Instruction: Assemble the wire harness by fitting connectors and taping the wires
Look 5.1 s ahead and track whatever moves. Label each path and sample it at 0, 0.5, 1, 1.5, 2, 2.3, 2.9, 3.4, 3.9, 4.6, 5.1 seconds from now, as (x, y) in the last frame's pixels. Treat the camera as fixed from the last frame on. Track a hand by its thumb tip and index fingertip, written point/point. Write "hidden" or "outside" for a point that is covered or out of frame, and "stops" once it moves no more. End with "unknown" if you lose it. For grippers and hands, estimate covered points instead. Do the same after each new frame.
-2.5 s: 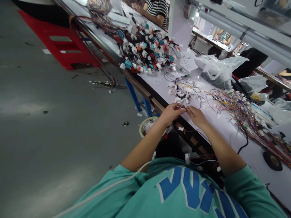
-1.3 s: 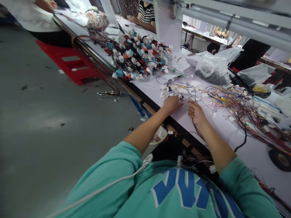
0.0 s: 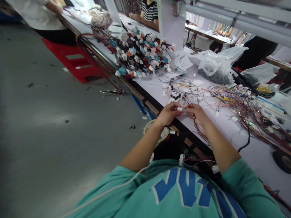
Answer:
left hand: (183, 112)/(179, 107) (181, 111)/(179, 107) (180, 110)/(179, 106) (180, 111)/(179, 107) (181, 111)/(180, 107) (182, 111)/(180, 108) (181, 106)/(178, 107) (182, 107)/(179, 107) (183, 108)/(180, 108) stops

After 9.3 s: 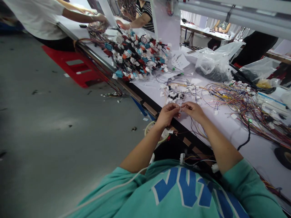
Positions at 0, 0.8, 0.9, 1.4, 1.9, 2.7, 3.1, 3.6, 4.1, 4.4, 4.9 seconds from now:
right hand: (182, 109)/(182, 110) (185, 107)/(182, 105) (185, 107)/(181, 103) (184, 105)/(179, 102) (183, 107)/(184, 110) (184, 106)/(185, 109) (183, 106)/(183, 108) (180, 106)/(181, 109) (181, 107)/(182, 110) (180, 110)/(183, 112) (182, 104)/(181, 106)

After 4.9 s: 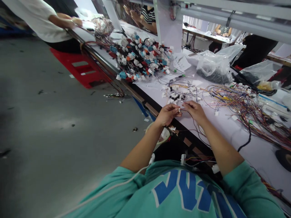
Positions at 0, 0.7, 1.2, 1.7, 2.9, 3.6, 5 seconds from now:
right hand: (183, 105)/(182, 107) (183, 108)/(181, 109) (185, 107)/(186, 110) (185, 109)/(186, 111) (181, 110)/(182, 112) (186, 104)/(183, 102) (183, 111)/(182, 114)

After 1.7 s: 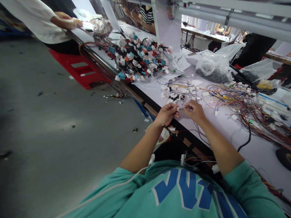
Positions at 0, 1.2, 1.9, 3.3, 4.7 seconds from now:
small white connector housing: (178, 109) (178, 109) (177, 108) (180, 111) (181, 104)
left hand: (179, 108)/(177, 107) (180, 107)/(177, 108) (179, 107)/(177, 106) (181, 110)/(179, 109) (182, 102)/(179, 101)
right hand: (184, 109)/(185, 111) (181, 110)/(182, 112) (185, 104)/(182, 102) (182, 111)/(182, 114) (185, 106)/(182, 110)

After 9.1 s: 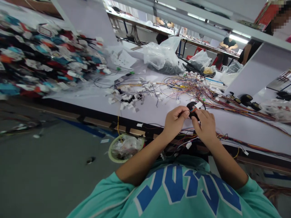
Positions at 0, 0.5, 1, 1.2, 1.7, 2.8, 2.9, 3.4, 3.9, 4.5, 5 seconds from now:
small white connector housing: (199, 105) (195, 105) (202, 107) (199, 110) (201, 109) (201, 108) (201, 109) (203, 106) (204, 109) (206, 104) (204, 100)
black tape roll: (193, 111) (184, 99) (185, 122) (193, 121) (186, 98) (183, 106) (184, 102) (179, 116) (179, 105) (175, 112) (179, 104)
left hand: (189, 112)/(189, 115) (192, 114)/(187, 115) (189, 114)/(188, 113) (191, 118)/(187, 115) (190, 111)/(185, 109) (187, 114)/(183, 113) (187, 110)/(180, 106) (186, 132)/(186, 112) (186, 113)/(184, 114) (184, 126)/(183, 110) (185, 112)/(184, 115)
right hand: (192, 117)/(190, 112) (189, 112)/(183, 107) (192, 111)/(192, 111) (190, 113)/(191, 112) (191, 109)/(190, 110) (189, 109)/(191, 110) (190, 109)/(191, 111) (191, 107)/(192, 110) (186, 110)/(188, 109) (190, 105)/(191, 110) (184, 109)/(187, 110)

